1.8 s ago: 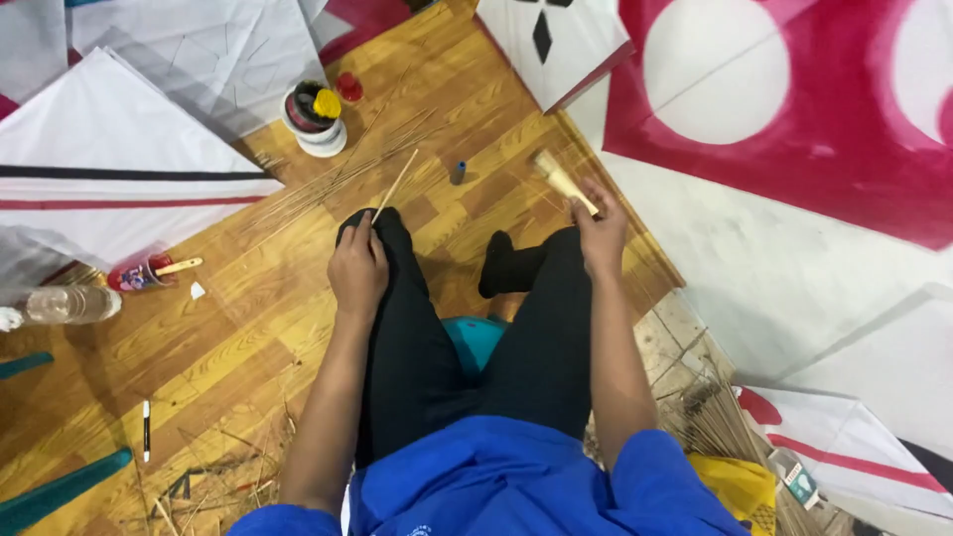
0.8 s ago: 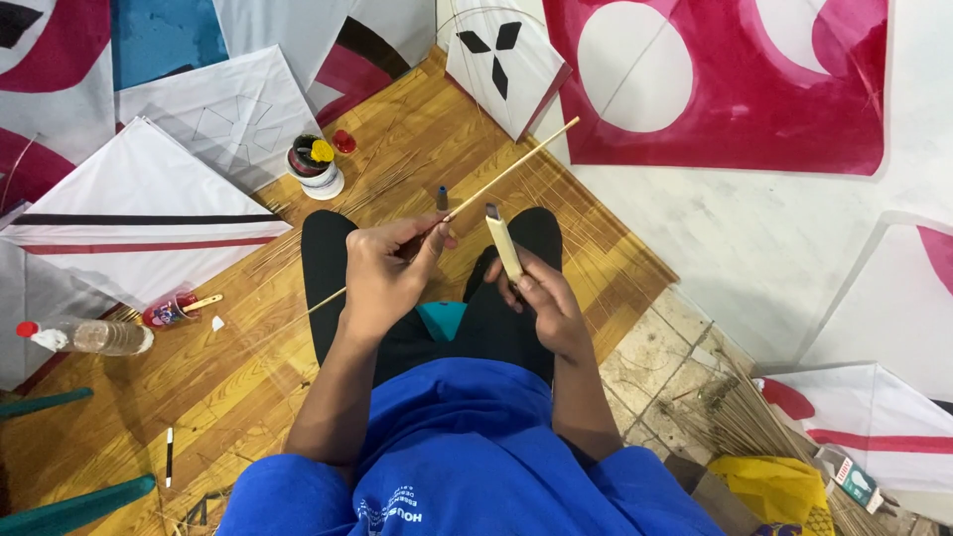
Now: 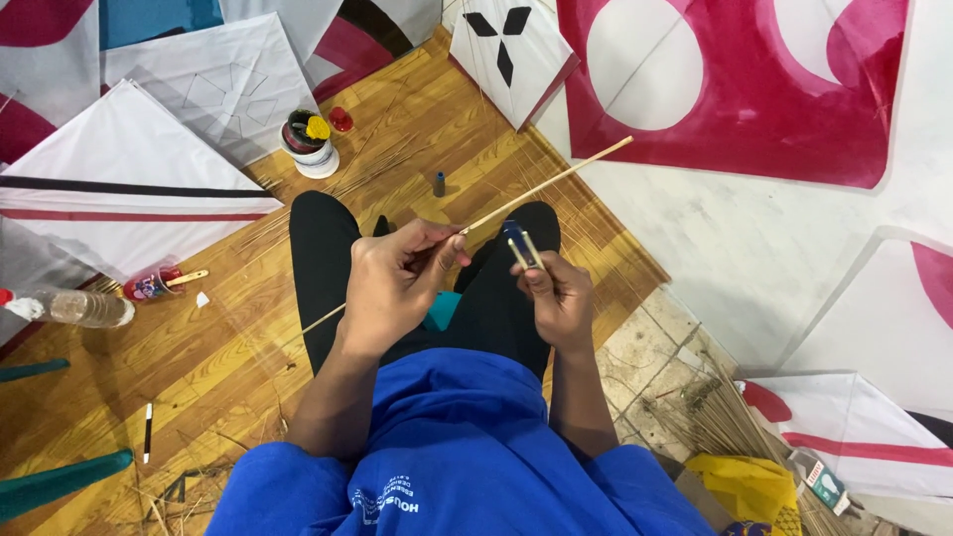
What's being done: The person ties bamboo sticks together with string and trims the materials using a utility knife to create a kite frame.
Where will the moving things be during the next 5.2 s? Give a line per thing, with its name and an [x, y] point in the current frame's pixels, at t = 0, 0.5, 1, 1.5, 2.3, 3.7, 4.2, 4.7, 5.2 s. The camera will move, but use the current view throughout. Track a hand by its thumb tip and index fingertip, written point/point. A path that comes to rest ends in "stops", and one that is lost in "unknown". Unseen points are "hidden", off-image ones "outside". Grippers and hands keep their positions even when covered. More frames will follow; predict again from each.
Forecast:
cream and blue utility knife: [526, 250] [513, 258] [514, 261] [513, 261] [511, 262] [510, 263] [524, 259] [510, 246] [502, 247]
right hand: [531, 266]/[511, 272] [513, 265]/[508, 279] [512, 260]/[511, 269] [510, 263]/[510, 269] [511, 266]/[512, 266] [511, 265]/[508, 260] [520, 263]/[519, 252] [502, 255]/[510, 243] [505, 256]/[494, 256]

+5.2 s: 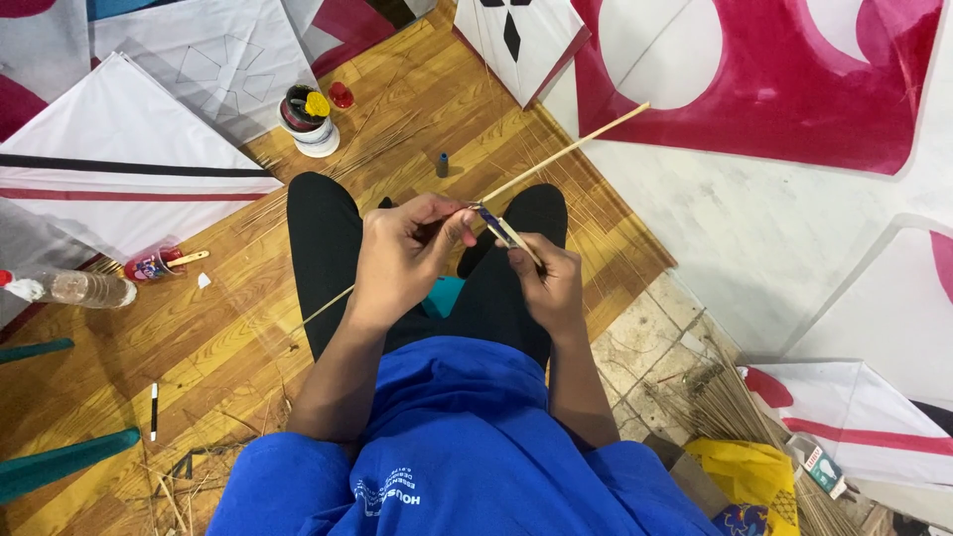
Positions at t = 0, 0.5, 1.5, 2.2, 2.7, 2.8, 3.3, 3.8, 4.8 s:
thin bamboo stick kite frame: [474, 207] [465, 195] [467, 195] [465, 202] [466, 205] [464, 202] [467, 204] [460, 194] [428, 140]
cream and blue utility knife: [508, 235] [514, 226] [509, 221] [519, 215] [505, 233] [504, 232] [505, 234] [513, 232] [501, 266]
left hand: [475, 210]/[476, 216] [468, 195]/[471, 206] [464, 198]/[470, 210] [461, 206]/[463, 219] [467, 205]/[468, 218] [462, 204]/[465, 218] [465, 208]/[468, 217] [452, 196]/[459, 206] outside
right hand: [511, 245]/[499, 245] [510, 233]/[517, 231] [509, 233]/[501, 234] [515, 227]/[514, 227] [498, 243]/[495, 243] [499, 238]/[500, 236] [506, 240]/[503, 245] [506, 237]/[509, 231] [480, 283]/[467, 273]

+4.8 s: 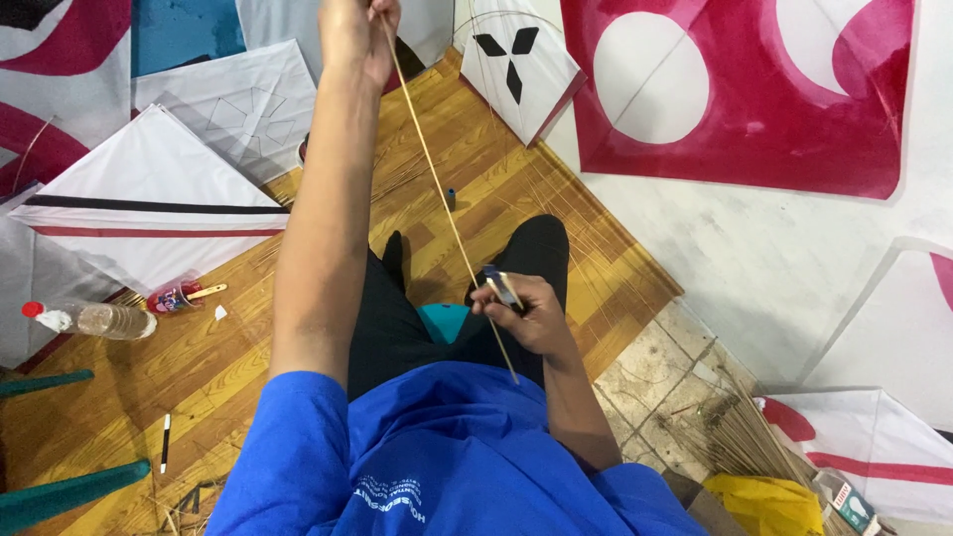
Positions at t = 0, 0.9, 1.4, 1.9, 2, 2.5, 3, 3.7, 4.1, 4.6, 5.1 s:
thin bamboo stick kite frame: [435, 176] [502, 207] [467, 201] [412, 182] [398, 176] [375, 178] [366, 177] [347, 175] [323, 169] stops
cream and blue utility knife: [503, 290] [552, 209] [545, 217] [545, 264] [549, 263] [543, 269] [550, 272] [540, 274] [555, 275] [548, 279] [547, 279]
left hand: outside [499, 202]/[501, 174] [513, 219]/[524, 217] [506, 226]/[506, 229] [506, 227]/[507, 232] [508, 231]/[506, 239] [508, 237]/[505, 244] [513, 243]/[505, 250] [507, 247]/[505, 248] [507, 252]/[504, 254] [504, 256]/[503, 255]
right hand: [483, 307]/[472, 298] [504, 215]/[501, 213] [543, 238]/[521, 215] [553, 278]/[538, 250] [557, 279]/[544, 248] [553, 282]/[538, 257] [551, 273]/[545, 248] [541, 282]/[521, 265] [555, 279]/[544, 254] stops

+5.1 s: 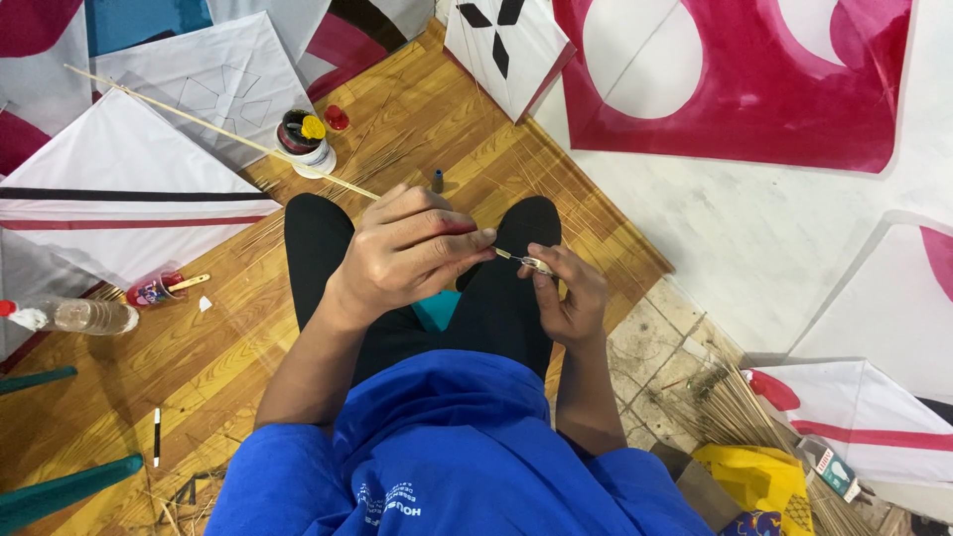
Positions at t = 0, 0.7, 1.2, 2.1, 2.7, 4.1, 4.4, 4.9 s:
thin bamboo stick kite frame: [295, 162] [305, 166] [298, 160] [294, 160] [337, 187] [435, 202] [443, 198] [444, 193]
cream and blue utility knife: [538, 266] [535, 272] [536, 269] [531, 266] [526, 251] [556, 230] stops
left hand: [492, 246]/[491, 245] [490, 248]/[487, 247] [492, 251]/[489, 252] [489, 248]/[484, 249] [481, 227]/[477, 228] [500, 206]/[501, 202] stops
right hand: [540, 269]/[528, 244] [530, 273]/[516, 250] [540, 271]/[527, 247] [540, 271]/[524, 251] [529, 257]/[517, 231] [577, 239]/[553, 209] [568, 243]/[544, 211] [564, 243]/[545, 213]

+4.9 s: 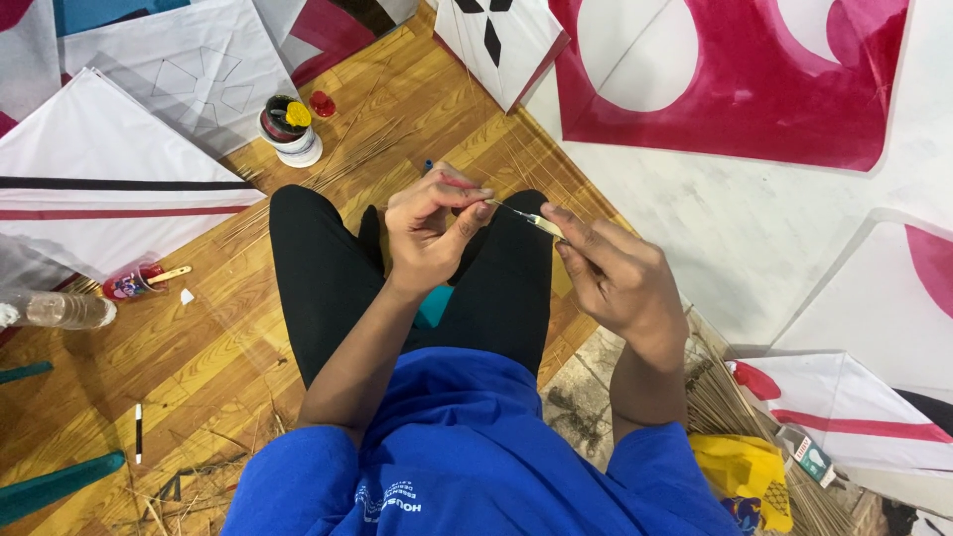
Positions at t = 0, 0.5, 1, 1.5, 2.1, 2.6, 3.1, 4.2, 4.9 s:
thin bamboo stick kite frame: [439, 191] [445, 176] [396, 193] [383, 187] [381, 191] [384, 186] [381, 162] [385, 93] [364, 54]
cream and blue utility knife: [548, 226] [543, 221] [549, 236] [551, 250] [551, 249] [549, 252] [552, 216] [454, 119] [409, 158]
left hand: [492, 199]/[492, 197] [488, 196]/[488, 194] [490, 213]/[488, 207] [488, 228]/[489, 224] [490, 233]/[488, 235] [490, 230]/[491, 233] [484, 191]/[481, 189] [471, 170]/[459, 182] [368, 53]/[345, 33]
right hand: [562, 242]/[543, 212] [564, 231]/[540, 202] [556, 246]/[536, 214] [556, 258]/[536, 236] [567, 242]/[544, 229] [552, 251]/[535, 232] [550, 220]/[532, 194] [472, 142]/[461, 132] [409, 176]/[405, 179]

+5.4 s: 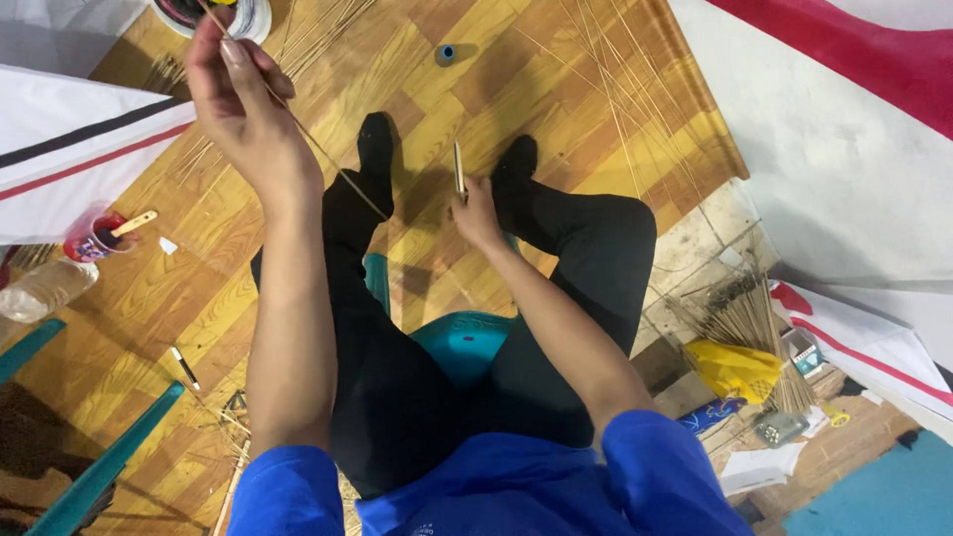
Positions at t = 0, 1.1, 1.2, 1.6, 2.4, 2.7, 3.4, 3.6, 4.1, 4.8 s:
thin bamboo stick kite frame: [277, 98] [297, 41] [290, 57] [313, 105] [472, 302] [491, 335] [548, 414] [536, 418] [511, 451] [531, 474]
cream and blue utility knife: [459, 171] [461, 121] stops
thin string: hidden hidden hidden hidden hidden [656, 286] [582, 457] [580, 427] [566, 470] [595, 481]
left hand: [229, 51]/[223, 20] [319, 75]/[326, 58] [307, 76]/[318, 59] [312, 116]/[329, 97] [466, 316]/[494, 302] [482, 352]/[510, 336] [582, 427]/[591, 413] [578, 430]/[579, 421] [566, 460]/[563, 455] [517, 494]/[555, 465]
right hand: [454, 193]/[452, 189] [450, 156]/[456, 164] [425, 161]/[428, 163] [392, 200]/[386, 195] [636, 272]/[620, 268] [671, 287]/[659, 273] [601, 452]/[585, 470] [589, 437]/[556, 438] [587, 486]/[578, 479] [628, 486]/[617, 482]

